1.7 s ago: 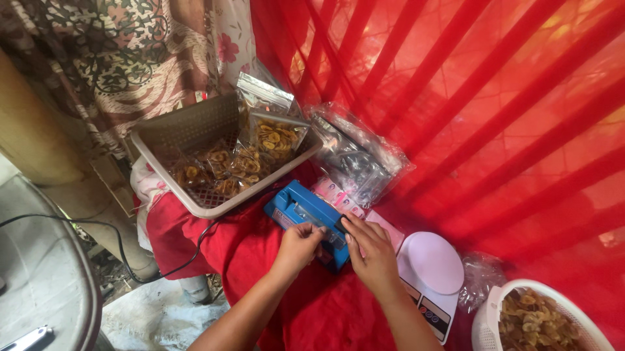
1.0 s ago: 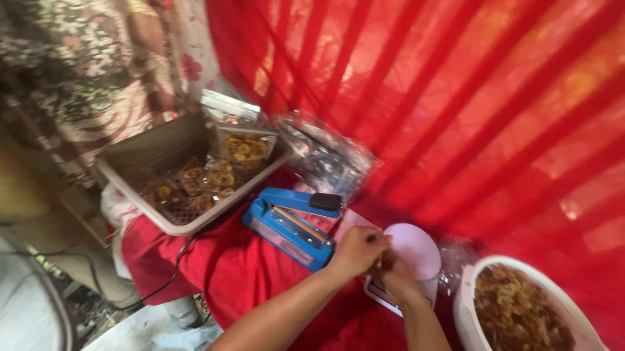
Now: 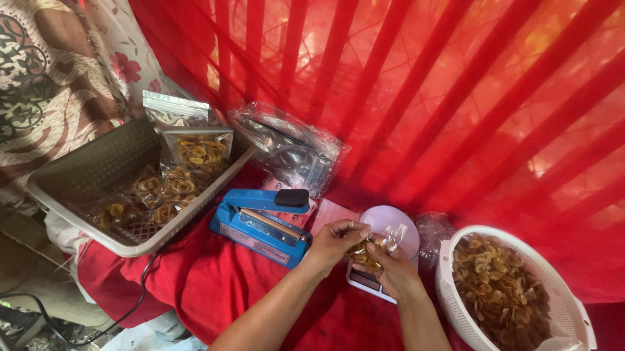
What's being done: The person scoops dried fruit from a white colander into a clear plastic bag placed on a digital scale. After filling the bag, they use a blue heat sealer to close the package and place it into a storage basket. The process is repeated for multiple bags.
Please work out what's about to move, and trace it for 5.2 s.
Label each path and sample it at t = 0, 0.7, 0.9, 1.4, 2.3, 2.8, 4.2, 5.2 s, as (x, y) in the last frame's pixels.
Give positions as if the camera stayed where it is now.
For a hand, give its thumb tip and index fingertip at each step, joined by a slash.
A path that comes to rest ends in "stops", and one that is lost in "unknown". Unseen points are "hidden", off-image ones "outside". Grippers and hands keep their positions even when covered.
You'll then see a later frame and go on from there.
small filled clear bag of dried fruit: (369, 250) (175, 178) (140, 198) stops
small clear plastic bag: hidden (333, 226) (331, 224) (379, 242) (400, 228) (441, 236) (434, 232) (425, 231)
left hand: (364, 232)/(369, 229) (163, 147)/(120, 125) (237, 186)/(221, 164) (342, 237)/(331, 211) (401, 240)/(396, 209) (432, 231)/(442, 226) (437, 247)/(437, 224) (426, 242)/(432, 225)
right hand: (371, 245)/(363, 234) (332, 259)/(331, 247) (331, 252)/(331, 242) (393, 236)/(387, 236) (402, 232)/(410, 224) (489, 247)/(489, 239) (482, 244)/(480, 239) (434, 239)/(424, 228)

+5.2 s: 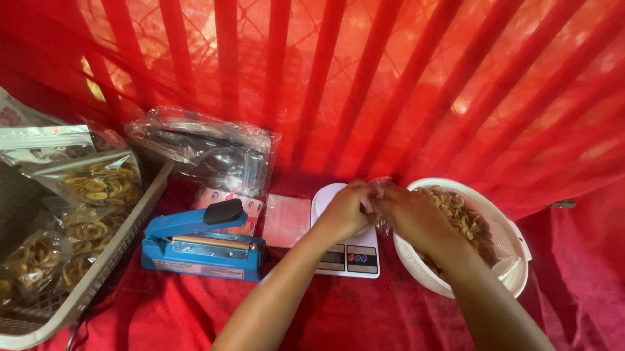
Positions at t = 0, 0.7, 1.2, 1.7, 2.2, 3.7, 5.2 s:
small clear plastic bag: (372, 206) (365, 199) (376, 206) (373, 203) (381, 210) (386, 214) (379, 208)
left hand: (376, 216)/(378, 197) (368, 205)/(372, 182) (379, 216)/(383, 193) (378, 214)/(378, 198) (382, 222)/(388, 199) (390, 227)/(388, 206) (382, 221)/(383, 193)
right hand: (382, 212)/(371, 204) (445, 233)/(441, 229) (422, 203)/(426, 197) (411, 211)/(412, 204) (405, 209)/(396, 203) (402, 207)/(396, 196) (443, 211)/(436, 210)

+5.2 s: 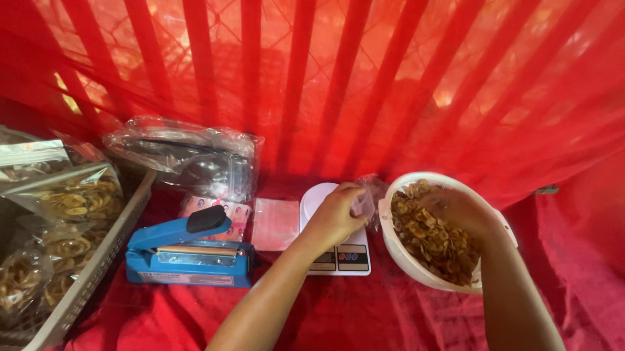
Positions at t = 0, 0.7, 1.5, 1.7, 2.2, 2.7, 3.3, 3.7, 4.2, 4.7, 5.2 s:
small clear plastic bag: (362, 205) (371, 216) (370, 215) (370, 216) (360, 203) stops
left hand: (366, 218)/(365, 190) (376, 228)/(378, 205) (376, 228)/(376, 203) (376, 225)/(378, 201) (365, 215)/(361, 186) (367, 214)/(365, 187) (369, 220)/(370, 194) (369, 221)/(372, 195) (365, 219)/(366, 193) stops
right hand: (426, 203)/(420, 203) (386, 213)/(378, 204) (415, 205)/(410, 197) (385, 208)/(375, 199) (423, 203)/(424, 189) (448, 196)/(443, 193) (421, 180)/(418, 180) (399, 183)/(394, 178) (418, 181)/(428, 183) (384, 197)/(379, 189) (432, 202)/(431, 197)

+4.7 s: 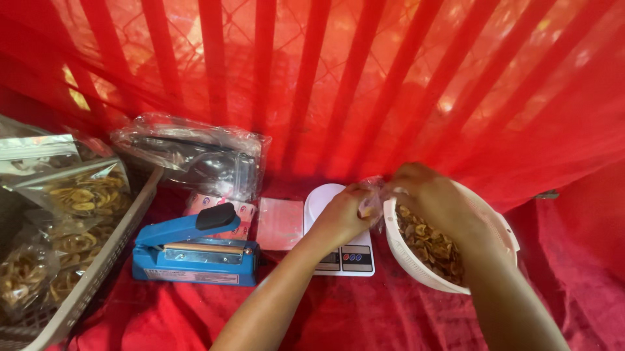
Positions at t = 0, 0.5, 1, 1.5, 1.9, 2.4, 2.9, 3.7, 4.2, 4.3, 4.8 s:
left hand: (376, 219)/(375, 195) (373, 221)/(376, 193) (379, 224)/(381, 203) (372, 218)/(371, 190) (373, 219)/(372, 191) (378, 225)/(376, 199) (376, 222)/(370, 204) (383, 228)/(383, 205) (377, 224)/(377, 195) (380, 227)/(381, 199) (381, 226)/(377, 210)
right hand: (395, 199)/(390, 191) (439, 205)/(437, 201) (383, 203)/(377, 197) (430, 234)/(428, 218) (449, 217)/(443, 211) (428, 197)/(426, 193) (425, 201)/(424, 196) (389, 210)/(384, 200) (442, 218)/(445, 213) (441, 207)/(442, 206) (419, 192)/(414, 185)

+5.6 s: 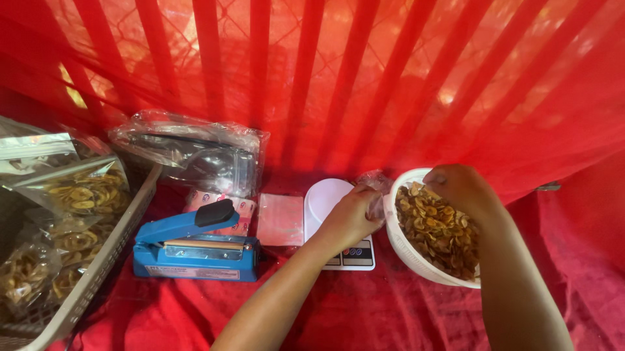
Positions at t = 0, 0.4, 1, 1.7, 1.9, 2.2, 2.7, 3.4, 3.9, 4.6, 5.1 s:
left hand: (382, 222)/(380, 203) (383, 223)/(382, 201) (376, 222)/(376, 195) (380, 223)/(380, 197) (379, 222)/(377, 194) (376, 218)/(376, 190) (380, 224)/(381, 195) (378, 222)/(378, 192) (378, 224)/(378, 194) (382, 226)/(382, 200) (387, 228)/(390, 205)
right hand: (429, 188)/(429, 183) (391, 205)/(384, 200) (410, 202)/(410, 203) (431, 205)/(431, 201) (407, 217)/(404, 210) (450, 235)/(442, 222) (427, 226)/(422, 212) (437, 211)/(430, 203) (451, 209)/(445, 201) (437, 213)/(437, 207) (396, 211)/(389, 203)

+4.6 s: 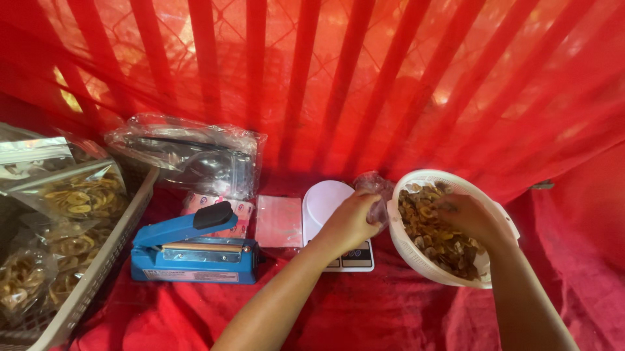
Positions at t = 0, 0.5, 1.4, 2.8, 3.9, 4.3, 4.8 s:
left hand: (380, 224)/(379, 199) (385, 226)/(387, 203) (387, 231)/(384, 211) (391, 232)/(393, 214) (381, 227)/(382, 200) (381, 226)/(381, 198) (379, 223)/(379, 196)
right hand: (434, 211)/(434, 205) (394, 209)/(387, 201) (452, 208)/(450, 203) (412, 223)/(409, 214) (430, 239)/(429, 230) (446, 218)/(439, 211) (460, 208)/(452, 200)

